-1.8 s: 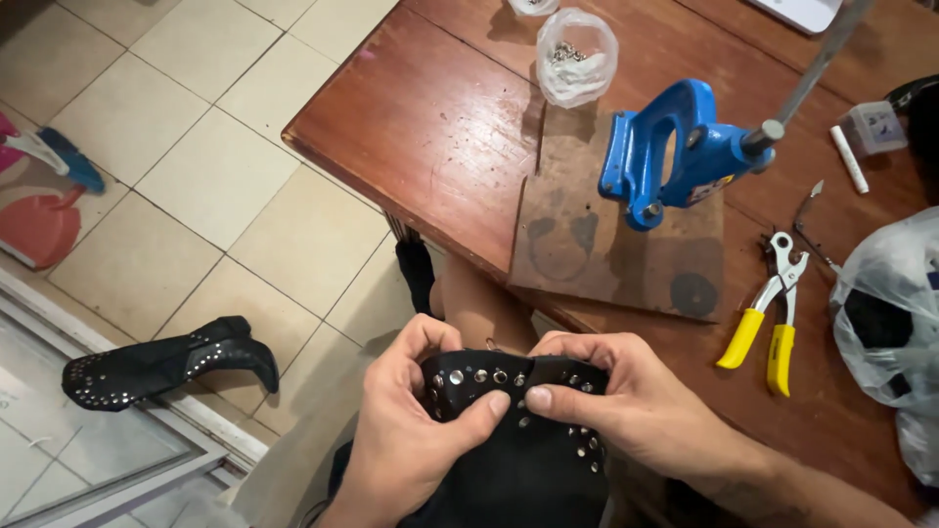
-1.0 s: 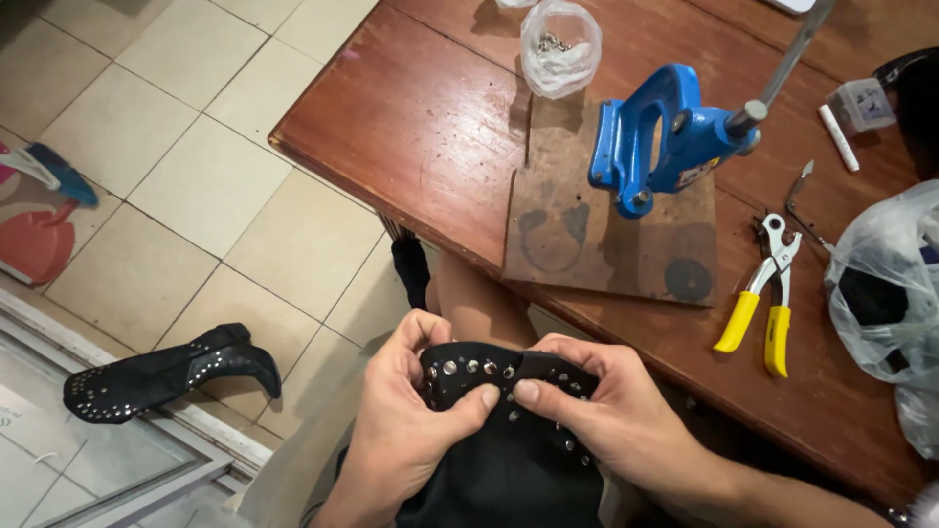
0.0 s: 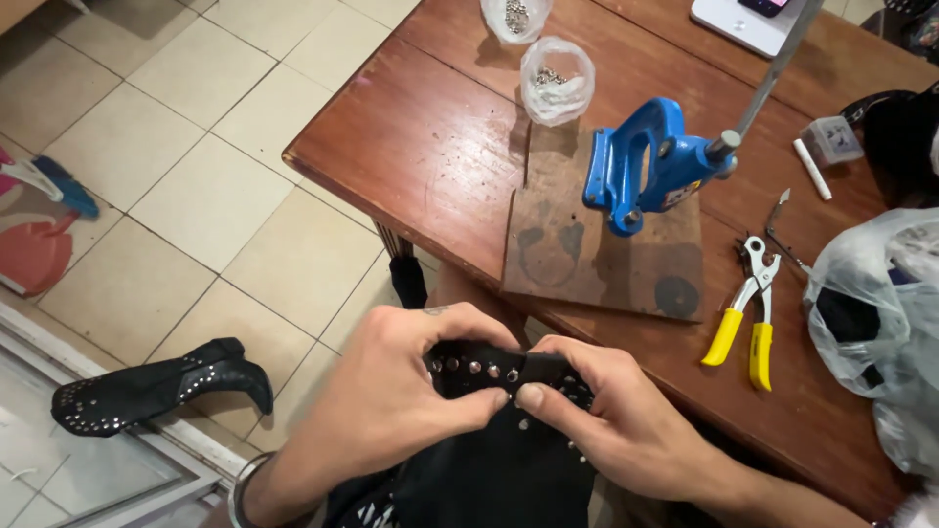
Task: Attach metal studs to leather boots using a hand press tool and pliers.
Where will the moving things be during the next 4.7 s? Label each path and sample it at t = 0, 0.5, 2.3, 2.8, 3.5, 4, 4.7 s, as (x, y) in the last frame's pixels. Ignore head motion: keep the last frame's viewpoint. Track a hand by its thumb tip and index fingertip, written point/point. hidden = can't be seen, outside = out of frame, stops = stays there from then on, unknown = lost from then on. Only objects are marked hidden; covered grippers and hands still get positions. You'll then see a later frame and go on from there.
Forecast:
black studded leather boot: (499, 455) (476, 452) hidden (558, 435) (592, 450) (613, 495) (600, 304)
left hand: (499, 391)/(503, 342) (488, 396)/(494, 363) unknown
right hand: (526, 393)/(519, 384) (512, 398)/(518, 379) outside (596, 438)/(609, 423) (644, 456)/(655, 441) (653, 461)/(683, 424) (643, 230)/(635, 229)

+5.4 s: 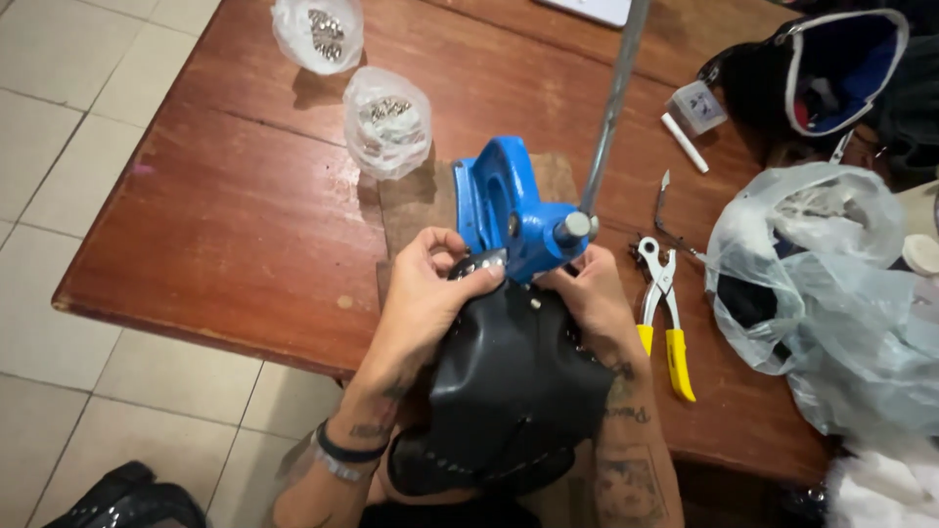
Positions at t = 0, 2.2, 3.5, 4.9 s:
black studded leather boot: (506, 381) (488, 414) (504, 409) outside
hand press lever with blue grip: (616, 95) hidden (651, 19) (651, 19)
left hand: (497, 272)/(471, 246) (496, 323)/(503, 278) (510, 321)/(503, 264) outside

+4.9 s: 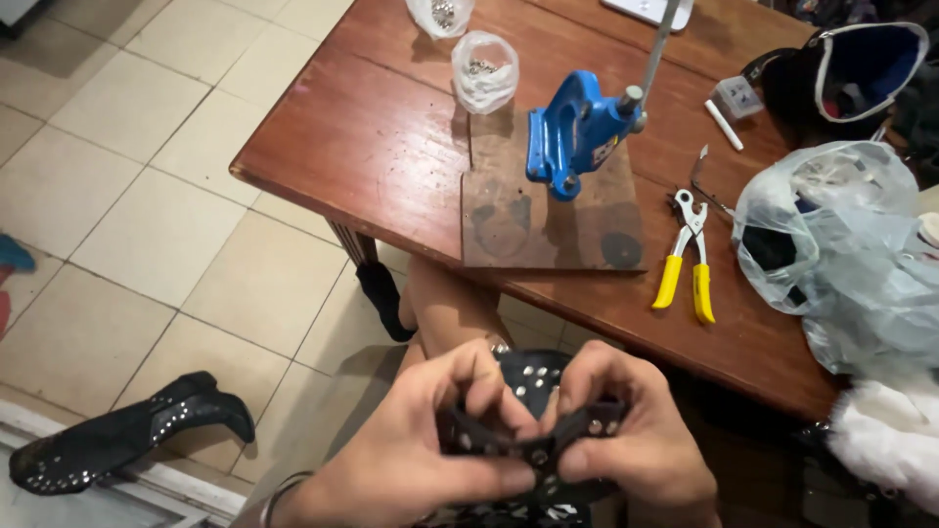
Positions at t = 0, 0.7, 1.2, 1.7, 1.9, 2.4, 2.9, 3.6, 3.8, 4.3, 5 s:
black studded leather boot: (531, 440) (423, 347) (414, 338) (404, 327) (421, 322) (503, 388) (527, 404) (517, 407) (513, 410) stops
left hand: (519, 474)/(476, 406) (349, 377)/(362, 354) unknown
right hand: (553, 465)/(567, 410) (412, 102)/(407, 96) (462, 64)/(470, 67) (454, 76)/(455, 74) (444, 103)/(443, 91) (494, 301)/(495, 276) (508, 330)/(536, 298) (516, 341)/(547, 302) (513, 340)/(541, 302) (515, 330)/(540, 306) (506, 334)/(536, 311)

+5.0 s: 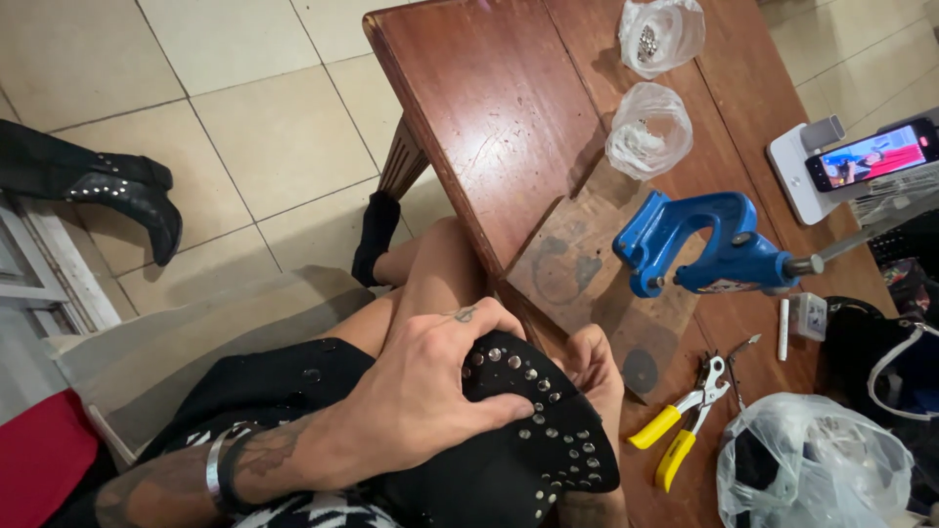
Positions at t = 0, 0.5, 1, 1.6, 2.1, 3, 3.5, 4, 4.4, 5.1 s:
black studded leather boot: (514, 447) (510, 449) (505, 449) (516, 451) (508, 444) (511, 459) (501, 458) (495, 453) (521, 444) (494, 432)
left hand: (524, 410)/(515, 345) (524, 405)/(513, 343) (524, 409)/(517, 349) (523, 402)/(525, 350) (515, 379)/(506, 340) (518, 371)/(505, 338) (509, 380)/(494, 340) (506, 370)/(492, 325) (540, 350)/(547, 356) (559, 379)/(554, 336)
right hand: (542, 364)/(580, 364) (540, 360)/(577, 355) (545, 369)/(582, 371) (546, 390)/(594, 348) (543, 380)/(590, 344) (541, 383)/(590, 364) (542, 388)/(588, 365) (535, 386)/(580, 361) (610, 395)/(651, 356) (594, 382)/(643, 340)

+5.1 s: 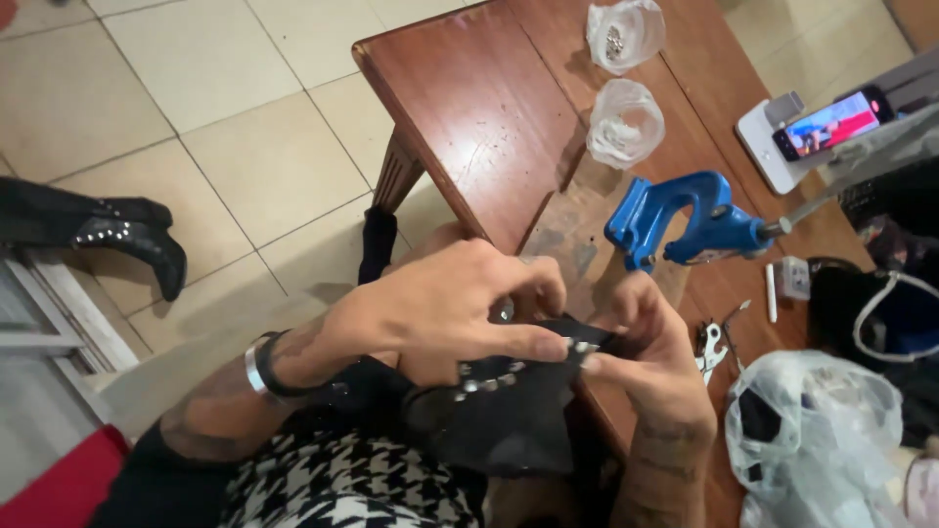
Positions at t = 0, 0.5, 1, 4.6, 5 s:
black studded leather boot: (506, 411) (452, 324) (439, 279) hidden (489, 252)
left hand: (558, 350)/(549, 316) (449, 259)/(447, 250) (403, 238)/(404, 241) unknown
right hand: (592, 356)/(631, 314) (480, 267)/(529, 215) (617, 119)/(618, 110) (641, 20)/(633, 28) (667, 36)/(685, 19)

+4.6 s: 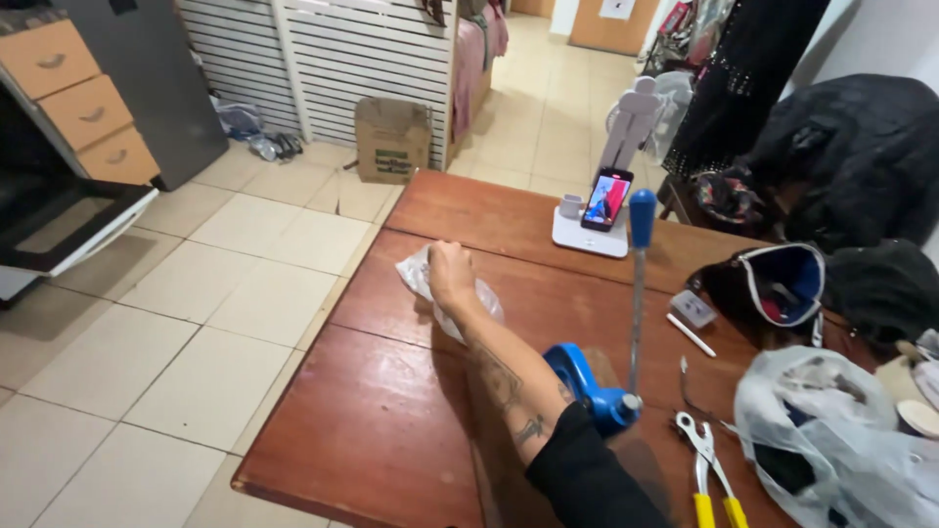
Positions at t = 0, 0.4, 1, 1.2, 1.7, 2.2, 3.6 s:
right hand: (435, 259)/(434, 265) (446, 387)/(448, 367) outside outside outside outside (626, 462)/(618, 463)

